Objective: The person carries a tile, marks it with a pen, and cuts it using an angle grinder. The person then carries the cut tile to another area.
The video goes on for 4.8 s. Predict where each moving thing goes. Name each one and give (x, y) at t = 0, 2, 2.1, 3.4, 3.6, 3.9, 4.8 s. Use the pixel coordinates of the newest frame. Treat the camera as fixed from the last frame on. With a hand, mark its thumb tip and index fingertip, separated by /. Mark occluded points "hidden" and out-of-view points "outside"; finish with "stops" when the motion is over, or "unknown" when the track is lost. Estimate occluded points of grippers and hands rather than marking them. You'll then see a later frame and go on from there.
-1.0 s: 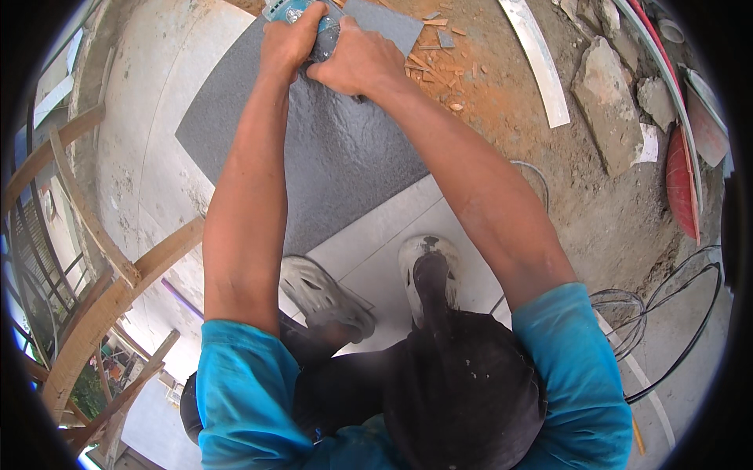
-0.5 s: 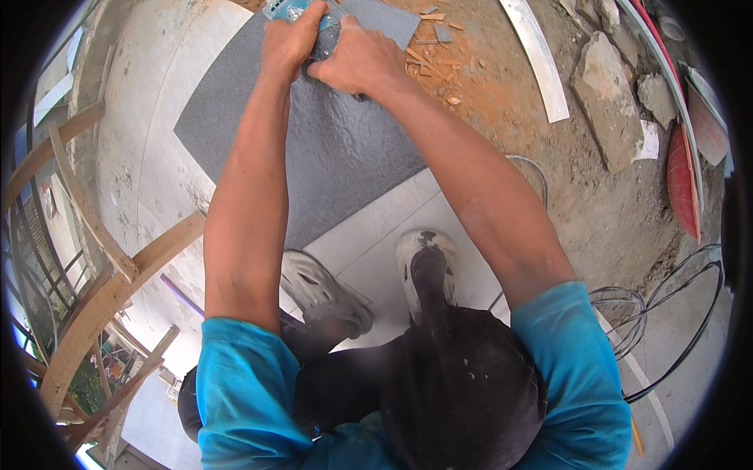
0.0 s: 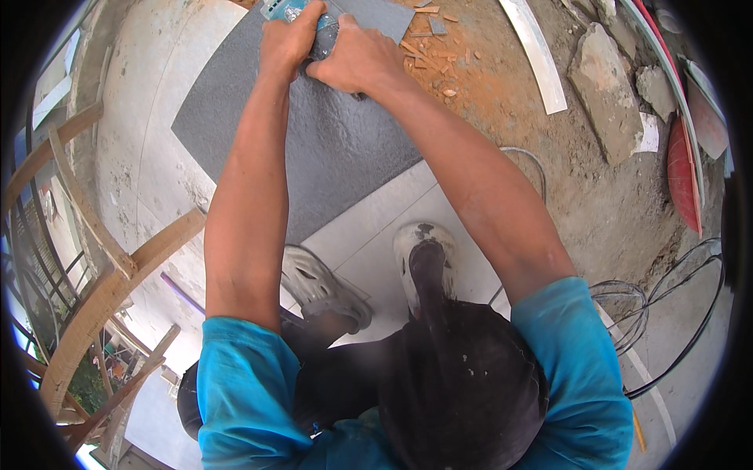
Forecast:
teal angle grinder: (301, 15) (316, 34) (315, 33) (330, 45) (332, 48) (334, 51) (344, 59)
left hand: (322, 7)/(308, 25) (340, 29)/(320, 45) (341, 29)/(320, 45) (350, 36)/(322, 43) (355, 37)/(326, 44) (357, 40)/(332, 47) (367, 48)/(341, 56)
right hand: (320, 73)/(349, 38) (336, 98)/(368, 51) (336, 98)/(368, 51) (348, 109)/(377, 64) (353, 107)/(380, 70) (355, 112)/(381, 75) (364, 123)/(389, 85)

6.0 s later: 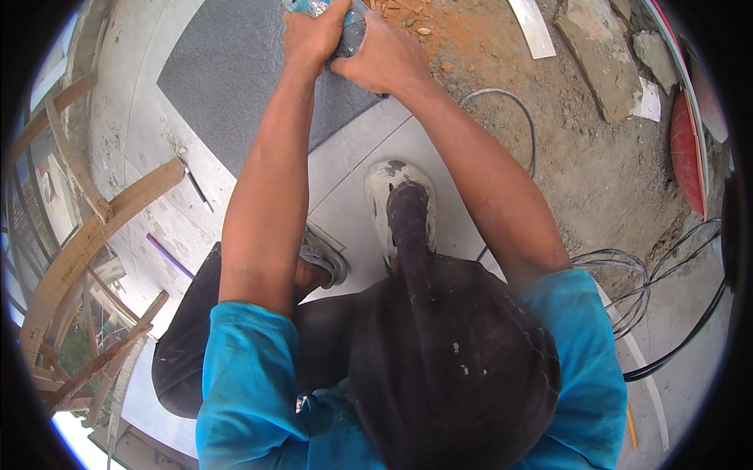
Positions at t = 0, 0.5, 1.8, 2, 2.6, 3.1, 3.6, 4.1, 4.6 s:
teal angle grinder: (326, 9) (374, 11) (330, 11) (331, 11) (330, 16) (329, 16) (330, 17) stops
left hand: outside/(326, 8) (234, 84)/(203, 106) (352, 11)/(324, 14) (351, 11)/(322, 16) (344, 15)/(336, 18) (348, 14)/(339, 19) (352, 8)/(335, 12) (350, 8)/(333, 13) (354, 11)/(339, 16)
right hand: (343, 65)/(373, 34) (381, 35)/(397, 12) (351, 78)/(373, 51) (347, 80)/(376, 31) (348, 80)/(376, 35) (349, 82)/(374, 43) (351, 85)/(378, 39) stops

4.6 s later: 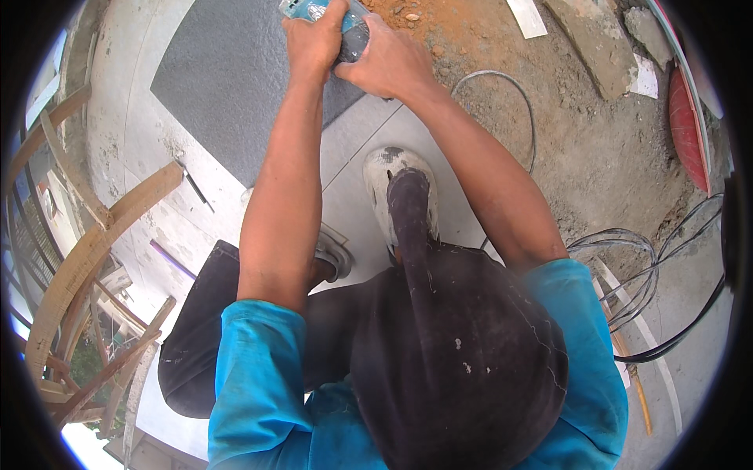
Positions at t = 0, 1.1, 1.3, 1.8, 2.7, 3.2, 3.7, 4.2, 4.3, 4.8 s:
teal angle grinder: (322, 11) (330, 17) (331, 17) (334, 20) (341, 28) (346, 32) (349, 37) (355, 41) (354, 41) (358, 46)
left hand: outside/(327, 8) (348, 8)/(327, 10) (351, 8)/(331, 10) (353, 12)/(333, 14) (360, 18)/(342, 26) (365, 22)/(355, 29) (372, 26)/(357, 34) (374, 31)/(354, 32) (374, 31)/(356, 31) (381, 36)/(361, 37)
right hand: (347, 75)/(373, 26) (354, 84)/(378, 40) (354, 85)/(379, 38) (359, 83)/(384, 35) (362, 88)/(389, 42) (367, 98)/(392, 45) (370, 87)/(401, 52) (377, 105)/(400, 60) (378, 107)/(400, 63) (380, 112)/(403, 61)

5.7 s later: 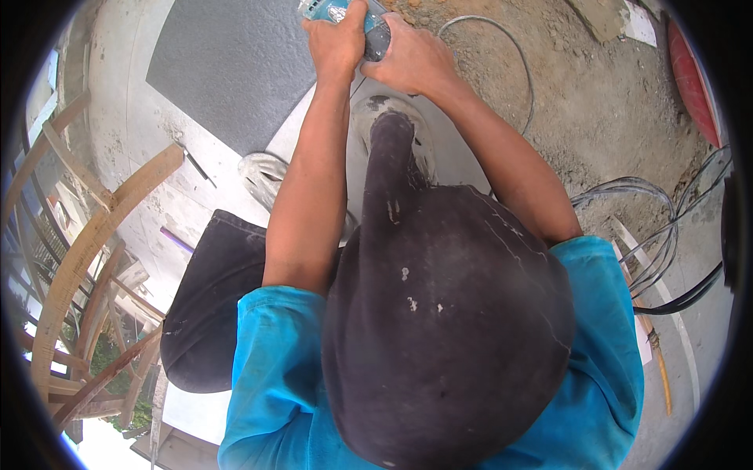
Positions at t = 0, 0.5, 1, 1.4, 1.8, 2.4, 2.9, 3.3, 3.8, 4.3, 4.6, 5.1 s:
teal angle grinder: (341, 12) (348, 16) (355, 22) (358, 24) (360, 27) (366, 31) (369, 35) (370, 37) (372, 40) (373, 40) (375, 38) (382, 22)
left hand: (361, 1)/(347, 4) (367, 5)/(348, 7) (371, 10)/(347, 11) (378, 14)/(355, 19) (382, 17)/(340, 28) (387, 24)/(339, 32) (391, 27)/(342, 37) (393, 31)/(350, 38) (397, 33)/(341, 43) (398, 34)/(337, 48) (401, 35)/(342, 47) (422, 30)/(355, 31)
right hand: (371, 70)/(389, 24) (376, 75)/(391, 29) (382, 78)/(398, 37) (389, 81)/(403, 39) (393, 84)/(407, 42) (396, 91)/(411, 49) (396, 97)/(416, 48) (395, 100)/(418, 55) (401, 100)/(420, 56) (400, 103)/(421, 58) (399, 103)/(420, 59) (404, 89)/(428, 45)

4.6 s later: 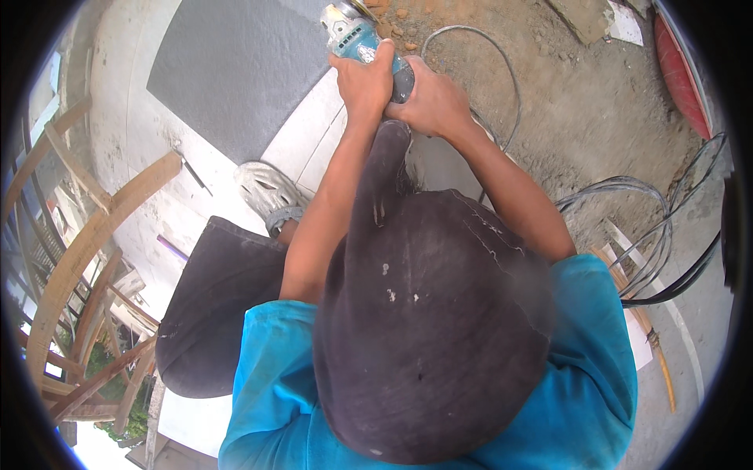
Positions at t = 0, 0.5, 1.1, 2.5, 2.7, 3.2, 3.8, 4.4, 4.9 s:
teal angle grinder: (364, 49) (265, 3) outside (630, 76) (625, 96) (612, 92) (614, 89) (599, 29) (599, 29)
large dark grey tile: (241, 59) (241, 59) (241, 59) (241, 59) (241, 59) (241, 59) (254, 47) (250, 43) (247, 45)
left hand: (389, 46)/(334, 59) (409, 41)/(347, 43) (382, 24)/(326, 30) (255, 52)/(255, 44) (212, 82)/(209, 79) (208, 129)/(202, 141) (220, 133)/(212, 146) (221, 140)/(223, 151) (211, 148)/(214, 152)
right hand: (388, 112)/(409, 70) (393, 98)/(416, 56) (367, 82)/(393, 30) (575, 85)/(602, 106) (580, 100)/(608, 127) (578, 91)/(601, 122) (590, 92)/(613, 120) (363, 40)/(378, 38) (361, 39)/(372, 29)

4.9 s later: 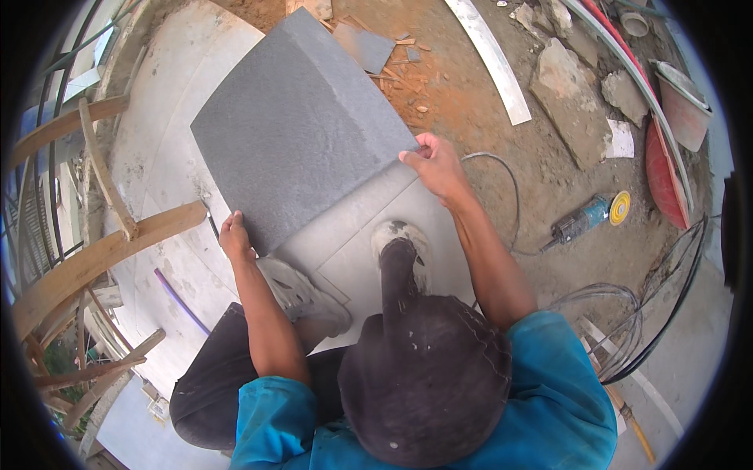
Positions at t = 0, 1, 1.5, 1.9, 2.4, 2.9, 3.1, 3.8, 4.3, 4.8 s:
large dark grey tile: (300, 129) (257, 103) (231, 101) (226, 100) (235, 95) (240, 127) (284, 195) (580, 317) hidden hidden
black pen with white cap: (215, 229) (215, 229) (215, 229) (215, 229) (215, 229) (215, 229) (215, 229) (230, 225) (133, 372) hidden
left hand: (237, 211)/(238, 215) (151, 231)/(168, 215) (141, 234)/(154, 220) (138, 234)/(146, 221) (130, 220)/(149, 201) (128, 228)/(145, 207) (157, 295)/(181, 268) (245, 243)/(239, 243) (170, 370)/(167, 376) unknown
right hand: (402, 157)/(411, 147) (334, 72)/(352, 76) (294, 40)/(323, 50) (289, 31)/(319, 43) outside/(229, 50) (221, 34)/(243, 58) (59, 104)/(253, 131) unknown

